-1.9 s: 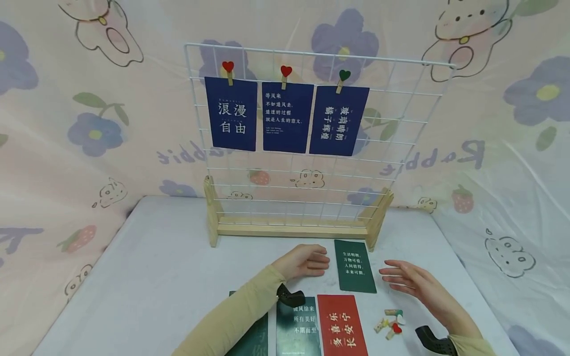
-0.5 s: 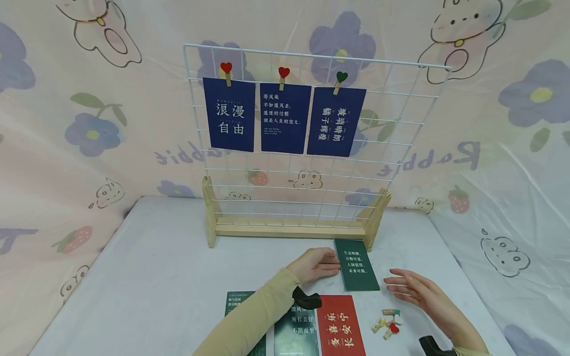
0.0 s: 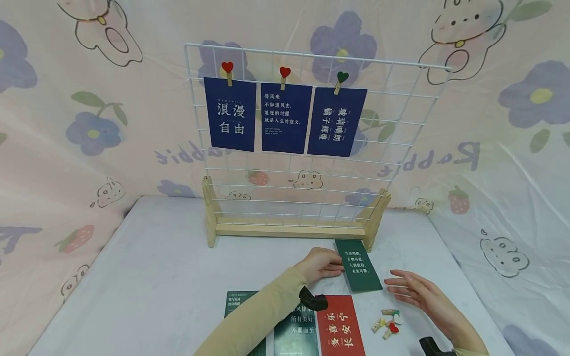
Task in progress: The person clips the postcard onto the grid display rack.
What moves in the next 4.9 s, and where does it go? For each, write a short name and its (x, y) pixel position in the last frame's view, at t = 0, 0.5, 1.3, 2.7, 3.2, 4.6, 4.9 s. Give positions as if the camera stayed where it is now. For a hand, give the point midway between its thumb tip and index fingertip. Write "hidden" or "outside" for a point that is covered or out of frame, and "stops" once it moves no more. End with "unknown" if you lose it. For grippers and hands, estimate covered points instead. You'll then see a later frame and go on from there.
green postcard with four lines of white text: (358, 265) (358, 267) (357, 268) (343, 257) (335, 257) (324, 249) (324, 249)
wooden clip with teal heart: (391, 312) (391, 312) (391, 312) (390, 312) (389, 310) (390, 266) (388, 265)
left hand: (345, 260) (345, 260) (344, 260) (327, 251) (318, 249) (309, 241) (309, 242)
right hand: (401, 274) (402, 279) (402, 294) (398, 308) (398, 310) (393, 261) (389, 259)

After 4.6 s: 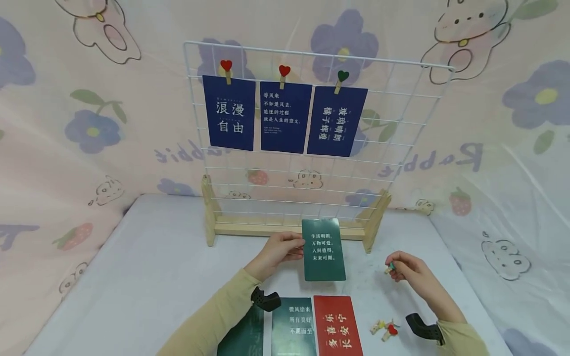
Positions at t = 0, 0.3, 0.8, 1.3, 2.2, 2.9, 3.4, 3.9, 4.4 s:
green postcard with four lines of white text: (323, 249) (323, 249) (322, 248) (326, 246) (329, 228) (341, 204) (346, 194) (359, 182) (364, 164)
wooden clip with teal heart: (390, 268) (388, 267) (382, 263) (372, 251) (369, 239) (376, 226) (377, 210) (378, 186) (385, 160)
left hand: (309, 242) (308, 242) (307, 240) (310, 239) (312, 221) (323, 197) (329, 187) (341, 174) (348, 157)
right hand: (393, 263) (389, 261) (383, 255) (378, 248) (374, 236) (382, 222) (385, 207) (388, 181) (396, 157)

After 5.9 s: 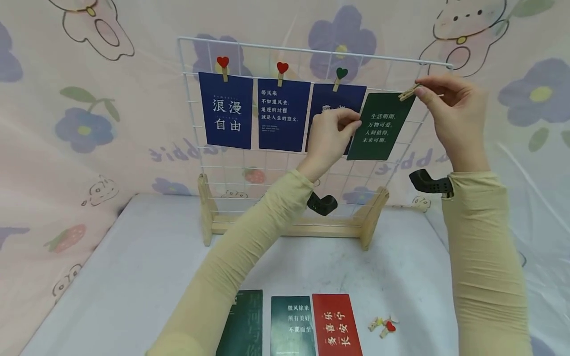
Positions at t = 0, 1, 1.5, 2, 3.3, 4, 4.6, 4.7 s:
wooden clip with teal heart: (409, 93) (406, 86) (406, 84) (401, 87) (395, 86) stops
left hand: (364, 119) (368, 115) (365, 115) (366, 116) (367, 116) (355, 129) (326, 155) (322, 160)
right hand: (421, 83) (422, 74) (421, 72) (414, 72) (404, 71) (424, 86) (397, 141) (397, 149)

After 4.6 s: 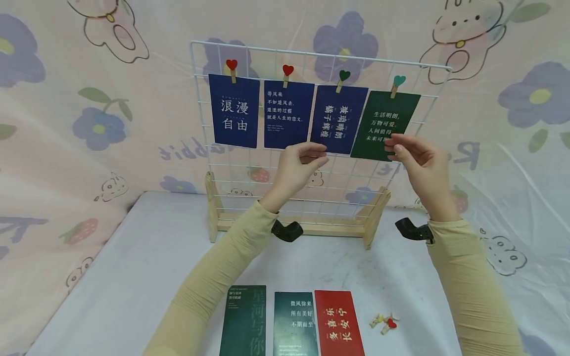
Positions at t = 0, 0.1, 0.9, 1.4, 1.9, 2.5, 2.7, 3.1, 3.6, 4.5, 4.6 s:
left hand: (329, 154) (325, 159) (288, 201) (262, 219) (246, 239) (234, 264) (233, 269) (230, 277) (231, 287) (231, 293) (231, 294)
right hand: (398, 141) (397, 149) (388, 198) (382, 227) (381, 247) (384, 271) (384, 276) (384, 281) (384, 286) (385, 297) (384, 301)

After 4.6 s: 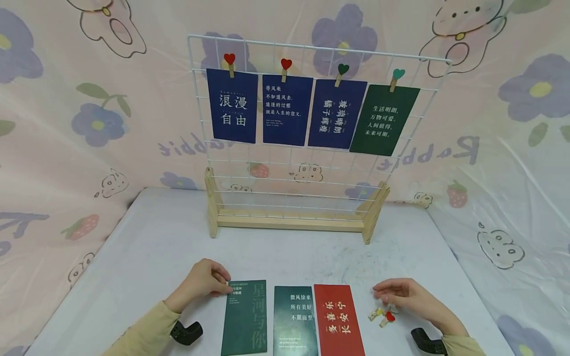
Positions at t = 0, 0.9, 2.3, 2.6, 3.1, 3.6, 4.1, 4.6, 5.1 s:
green postcard with large faint characters: (245, 316) (244, 311) (240, 303) (240, 302) (241, 294) (243, 280) (247, 267) (249, 255) (249, 248)
wooden clip with yellow heart: (375, 314) (375, 313) (376, 290) (375, 286) (372, 275) (363, 259) (351, 248) (341, 238) (332, 230)
left hand: (232, 288) (231, 283) (230, 272) (231, 270) (230, 264) (228, 254) (231, 243) (231, 232) (231, 226)
right hand: (383, 295) (382, 310) (383, 288) (380, 282) (374, 269) (365, 256) (352, 245) (345, 235) (335, 228)

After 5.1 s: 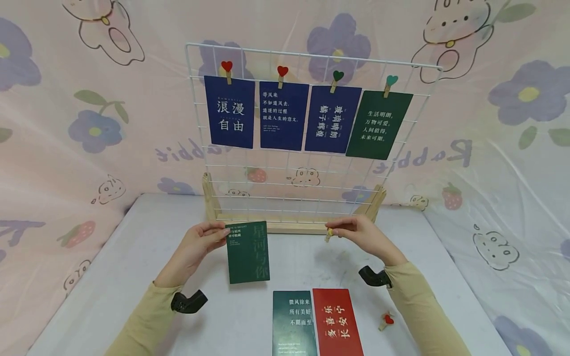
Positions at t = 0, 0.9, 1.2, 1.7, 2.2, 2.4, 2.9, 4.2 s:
green postcard with large faint characters: (248, 252) (245, 240) (245, 239) (244, 232) (243, 223) (244, 221) (248, 212) (250, 196)
wooden clip with yellow heart: (330, 233) (315, 220) (310, 219) (299, 213) (284, 208) (280, 206) (273, 200) (270, 178)
left hand: (229, 231) (226, 220) (226, 218) (226, 213) (225, 205) (226, 202) (230, 193) (234, 177)
right hand: (332, 231) (320, 217) (314, 216) (302, 210) (287, 205) (283, 202) (276, 195) (278, 173)

